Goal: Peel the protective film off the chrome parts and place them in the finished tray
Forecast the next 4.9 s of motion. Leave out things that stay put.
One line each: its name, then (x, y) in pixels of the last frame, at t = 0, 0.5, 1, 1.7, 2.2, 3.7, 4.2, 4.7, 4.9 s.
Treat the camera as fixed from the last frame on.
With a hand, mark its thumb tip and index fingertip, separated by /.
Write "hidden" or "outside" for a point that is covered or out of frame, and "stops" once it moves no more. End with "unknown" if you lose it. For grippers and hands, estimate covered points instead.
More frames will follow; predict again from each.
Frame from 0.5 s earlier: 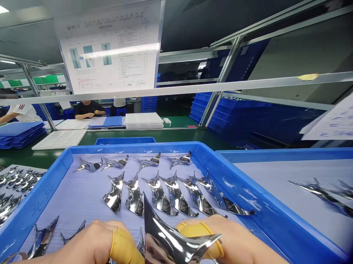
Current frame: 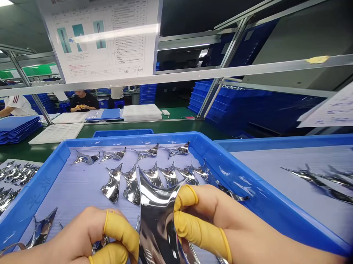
curved chrome part: (159, 220) (158, 256) (139, 238) (168, 251) (162, 231) (97, 184) (92, 187) stops
right hand: (162, 222)/(151, 230) (151, 215)/(151, 218) (144, 215)/(150, 216) (168, 238)/(167, 242) (166, 231)/(160, 232) unknown

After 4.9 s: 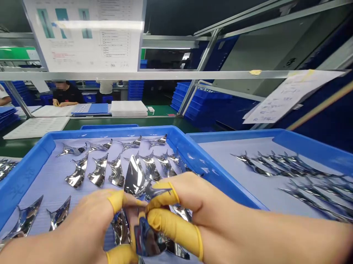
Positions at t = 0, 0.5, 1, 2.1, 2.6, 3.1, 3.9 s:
curved chrome part: (142, 209) (143, 200) (143, 223) (139, 192) (139, 188) (142, 199) (145, 195)
left hand: (129, 242)/(140, 203) (122, 215)/(133, 207) (113, 190)/(123, 190) (125, 225)/(126, 205) (127, 232)/(124, 218) (119, 239)/(117, 221) (138, 221)/(141, 229)
right hand: (152, 214)/(148, 229) (149, 212)/(146, 222) (142, 210)/(133, 209) (143, 188)/(147, 198) (147, 184)/(148, 192) (137, 178)/(141, 184) (151, 188)/(156, 195)

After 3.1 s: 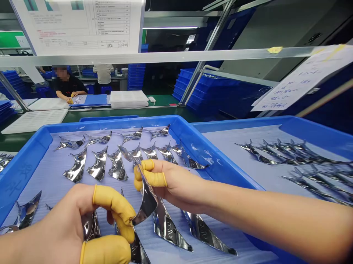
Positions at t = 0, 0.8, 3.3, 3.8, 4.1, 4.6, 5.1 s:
curved chrome part: (146, 198) (152, 195) hidden hidden (215, 194) stops
curved chrome part: (204, 232) (204, 232) (208, 232) (159, 196) (141, 202) (149, 213) (150, 221)
left hand: (120, 244)/(118, 221) (142, 225)/(145, 230) unknown
right hand: (139, 175)/(144, 179) (157, 188)/(162, 195) (194, 213)/(213, 215) (162, 195)/(166, 200) (146, 210)/(143, 211) (150, 217)/(148, 216) (149, 216)/(145, 216)

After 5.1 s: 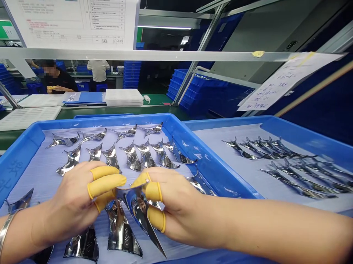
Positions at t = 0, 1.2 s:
curved chrome part: (141, 211) (135, 183)
left hand: (112, 190)/(124, 181) (130, 225)/(128, 208)
right hand: (140, 206)/(136, 206) (143, 181)/(145, 189)

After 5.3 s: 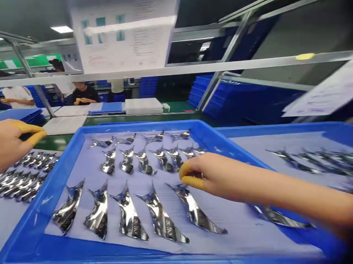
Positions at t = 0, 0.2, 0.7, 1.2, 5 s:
curved chrome part: (196, 211) (210, 216) (218, 196) (185, 184) hidden
left hand: (40, 131)/(36, 127) (114, 167)/(111, 156) (160, 198)/(161, 172) (169, 207)/(184, 181) (99, 180)/(106, 166)
right hand: (189, 180)/(192, 186) (201, 199)/(212, 206) (205, 186)/(217, 196) (196, 188)/(189, 195) (159, 209)/(162, 207)

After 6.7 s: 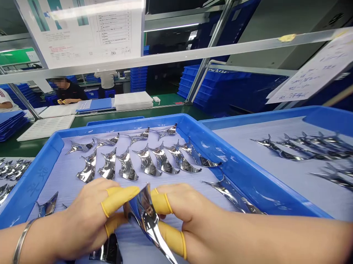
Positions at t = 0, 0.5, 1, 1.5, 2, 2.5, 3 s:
curved chrome part: (147, 219) (147, 241) (135, 201) (139, 198) (142, 192) (141, 210) (133, 204)
left hand: (123, 213)/(138, 199) (119, 204)/(135, 191) (130, 230)/(135, 197) (123, 230)/(133, 188) (123, 237)/(130, 228) (112, 252)/(120, 215) (117, 219)/(116, 227)
right hand: (151, 221)/(143, 229) (149, 222)/(139, 221) (144, 209)/(141, 218) (146, 203)/(150, 206) (148, 185)/(152, 193) (139, 187)/(141, 193) (136, 190)/(137, 197)

